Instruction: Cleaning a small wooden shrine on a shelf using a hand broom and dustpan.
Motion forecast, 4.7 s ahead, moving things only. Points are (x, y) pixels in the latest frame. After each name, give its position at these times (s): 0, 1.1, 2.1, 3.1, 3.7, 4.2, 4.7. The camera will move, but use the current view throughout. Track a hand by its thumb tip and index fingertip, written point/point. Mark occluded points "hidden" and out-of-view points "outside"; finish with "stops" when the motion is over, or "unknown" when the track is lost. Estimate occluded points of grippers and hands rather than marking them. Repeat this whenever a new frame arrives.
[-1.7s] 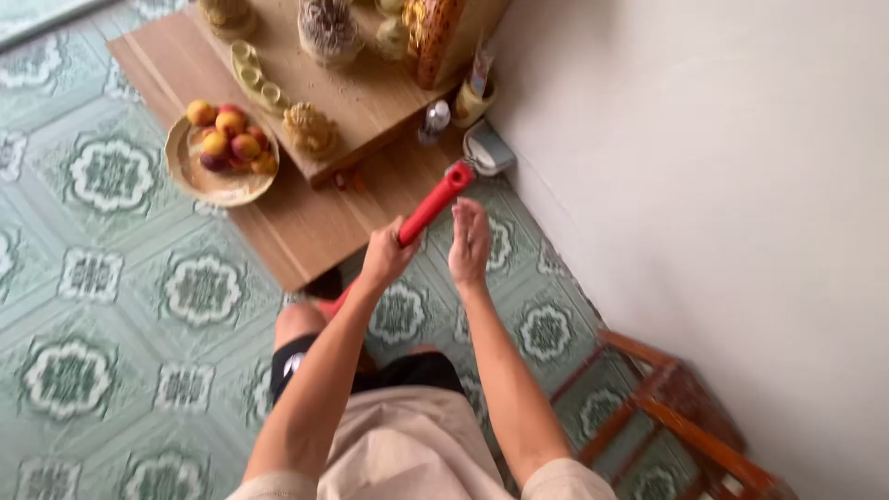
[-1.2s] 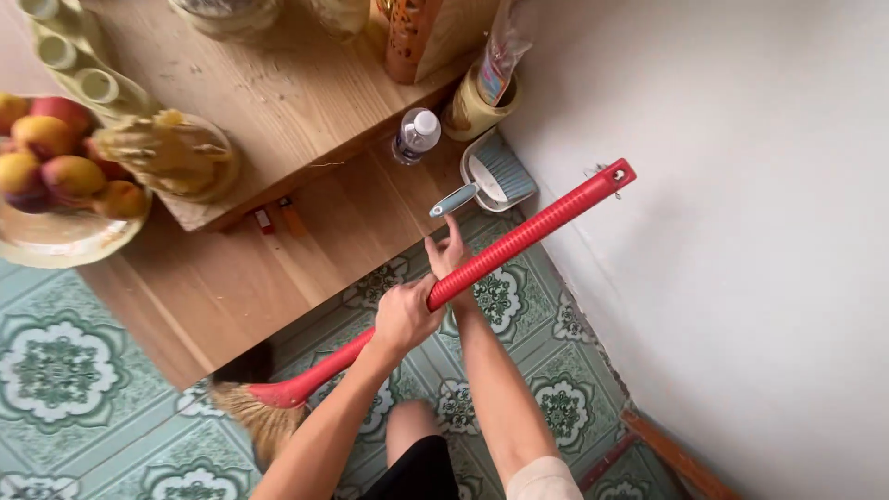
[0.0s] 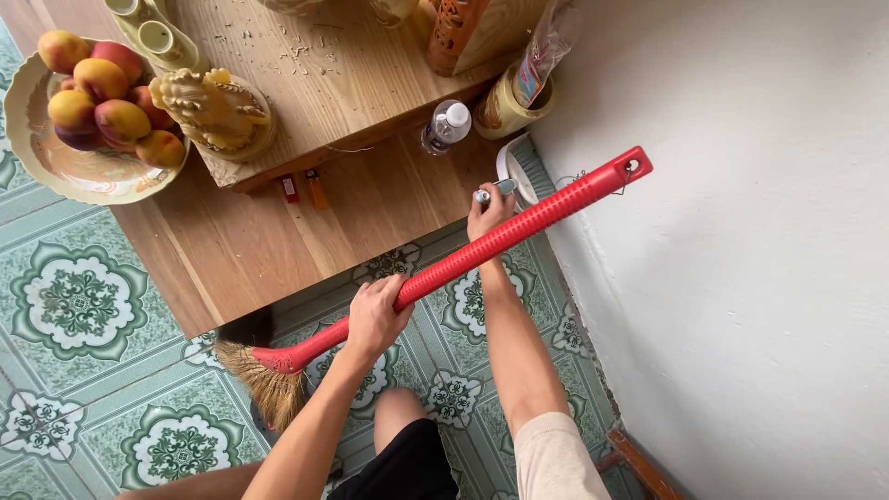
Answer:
red-handled straw broom: (410, 290) (65, 343) (134, 302) (245, 299) (246, 299) (248, 300) (271, 292)
white and light blue hand brush: (514, 181) (353, 190) (309, 249) (424, 205) (406, 208) (462, 196) (425, 202)
small white dustpan: (522, 169) (504, 176) stops
left hand: (411, 305)/(405, 284) (134, 341)/(133, 351) (156, 294)/(136, 280) (263, 304)/(247, 286) (263, 305)/(246, 286) (265, 306)/(248, 285) (285, 302)/(269, 284)
right hand: (475, 194)/(482, 186) (351, 205)/(363, 201) (318, 281)/(318, 260) (411, 227)/(422, 214) (397, 223)/(407, 220) (485, 196)/(485, 195) (468, 186)/(459, 191)

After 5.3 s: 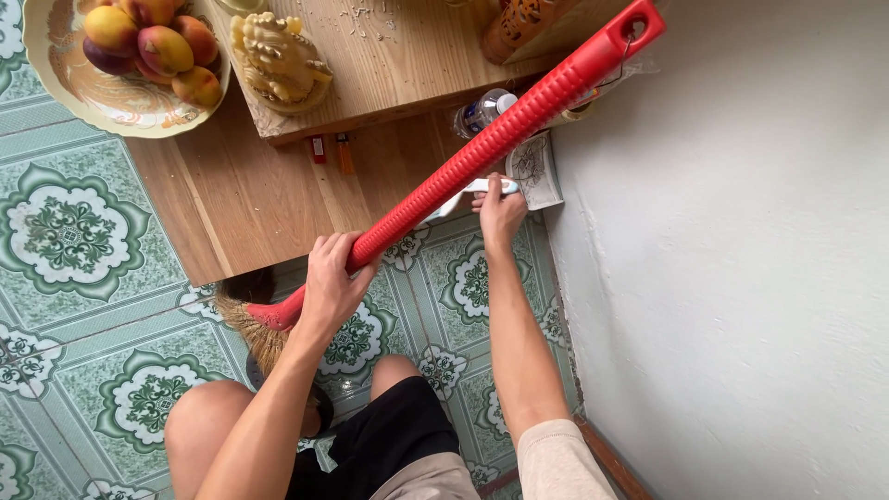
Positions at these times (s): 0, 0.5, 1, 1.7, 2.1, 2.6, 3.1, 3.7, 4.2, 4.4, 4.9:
red-handled straw broom: (368, 247) (373, 236) (357, 235) (234, 238) (202, 232) (104, 239) (159, 256) (172, 263) (195, 260) (229, 261) (298, 265)
white and light blue hand brush: (456, 199) (462, 185) (468, 187) (393, 163) (310, 236) (171, 210) (223, 208) (137, 170) (142, 193) (145, 226) (359, 168)
left hand: (375, 259)/(364, 238) (383, 248)/(372, 218) (375, 239)/(360, 210) (259, 236)/(230, 200) (228, 229)/(196, 192) (132, 249)/(83, 209) (123, 277)/(124, 248) (144, 282)/(145, 244) (169, 279)/(175, 240) (192, 290)/(197, 248) (266, 289)/(279, 258)
right hand: (493, 173)/(486, 178) (491, 155)/(481, 172) (475, 189)/(471, 188) (383, 190)/(390, 177) (313, 279)/(317, 263) (192, 266)/(200, 248) (220, 233)/(228, 226) (158, 215)/(158, 199) (179, 228)/(178, 215) (197, 235)/(198, 226) (417, 212)/(410, 200)

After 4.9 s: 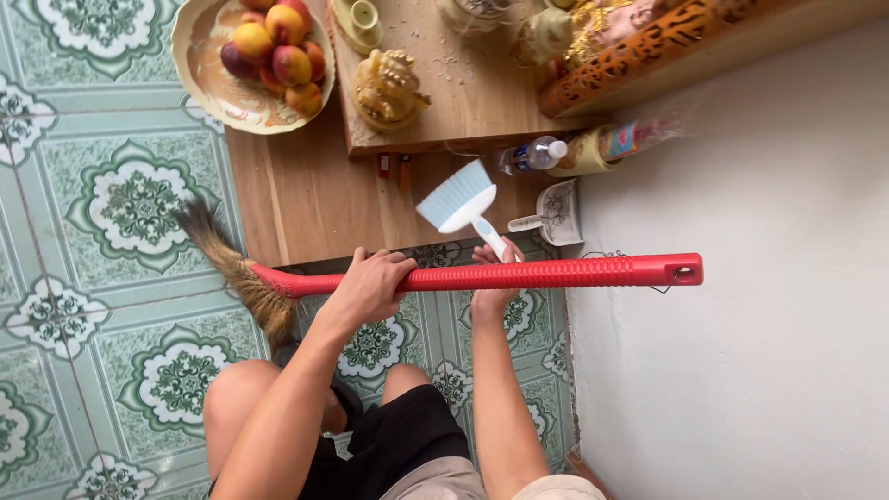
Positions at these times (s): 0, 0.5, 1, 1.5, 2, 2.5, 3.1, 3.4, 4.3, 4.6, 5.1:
red-handled straw broom: (424, 279) (402, 278) (356, 217) (346, 310) (333, 289) (320, 452) outside outside outside stops
white and light blue hand brush: (467, 208) (553, 128) (551, 120) (564, 147) (700, 63) outside hidden hidden outside outside outside
left hand: (396, 295)/(409, 272) (393, 307)/(406, 286) (380, 240)/(374, 228) (514, 418)/(497, 380) (663, 362)/(661, 319) outside outside outside outside outside outside
right hand: (511, 249)/(503, 238) (602, 195)/(589, 177) (593, 207)/(587, 186) (591, 260)/(574, 230) (706, 212)/(680, 176) outside unknown

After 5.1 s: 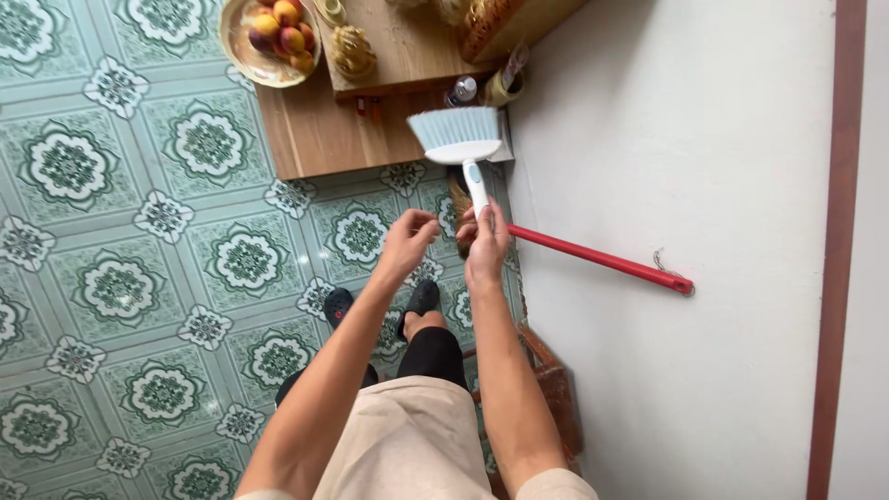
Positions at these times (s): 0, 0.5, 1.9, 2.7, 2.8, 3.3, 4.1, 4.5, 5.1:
white and light blue hand brush: (463, 150) (453, 17) outside outside outside outside outside outside outside
left hand: (434, 222)/(433, 219) (384, 65)/(382, 66) outside outside outside outside outside outside outside
right hand: (489, 207)/(480, 195) (458, 68)/(460, 54) outside outside outside outside outside outside outside

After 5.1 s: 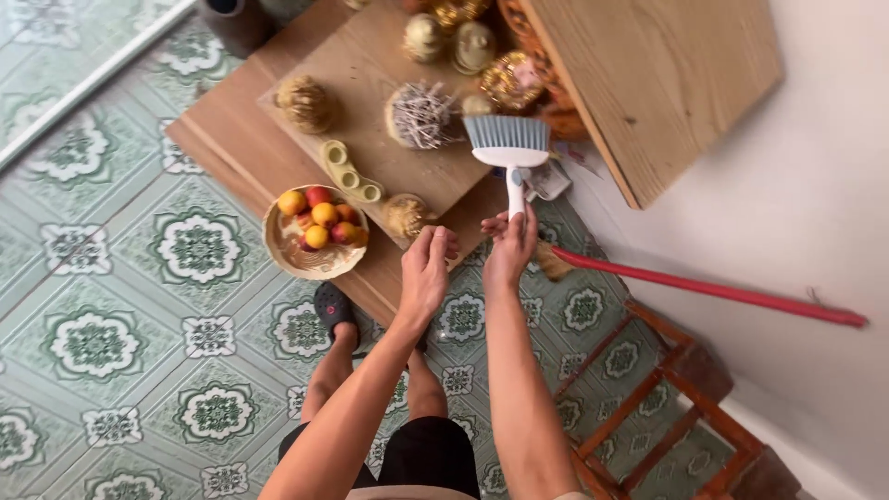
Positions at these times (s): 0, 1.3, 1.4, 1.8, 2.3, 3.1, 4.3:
white and light blue hand brush: (510, 156) (666, 244) (682, 256) (624, 232) (707, 335) outside (663, 39)
left hand: (442, 230)/(454, 241) (557, 311)/(559, 320) (560, 316)/(561, 324) (545, 325)/(547, 331) (592, 357)/(592, 359) (627, 300)/(596, 226) (676, 335)/(646, 262)
right hand: (521, 215)/(522, 199) (655, 309)/(646, 295) (665, 322)/(657, 304) (632, 291)/(628, 273) (733, 407)/(723, 381) (657, 83)/(632, 50) (689, 127)/(669, 93)

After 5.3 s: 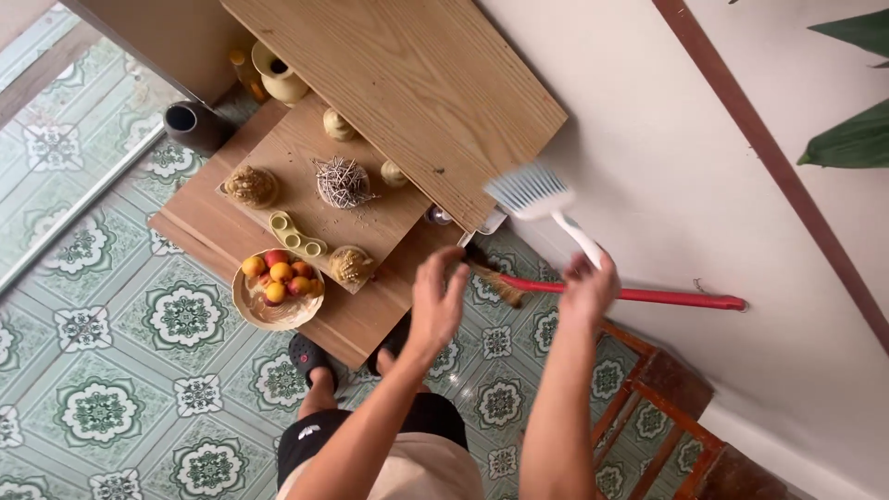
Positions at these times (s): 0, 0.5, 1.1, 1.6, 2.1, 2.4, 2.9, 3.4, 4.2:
white and light blue hand brush: (543, 206) (479, 286) (393, 272) (364, 238) (392, 237) (385, 218) (411, 241) (441, 291) (437, 299)
left hand: (464, 268)/(458, 249) (470, 343)/(469, 324) (389, 348)/(385, 339) (382, 295)/(383, 288) (396, 285)/(399, 281) (401, 290)/(402, 285) (414, 293)/(416, 289) (398, 311)/(394, 292) (420, 363)/(415, 340)
right hand: (603, 255)/(592, 247) (523, 335)/(513, 320) (422, 299)/(415, 293) (388, 257)/(384, 252) (412, 251)/(412, 247) (404, 238)/(403, 232) (431, 264)/(430, 259) (453, 309)/(453, 307) (451, 323)/(450, 317)

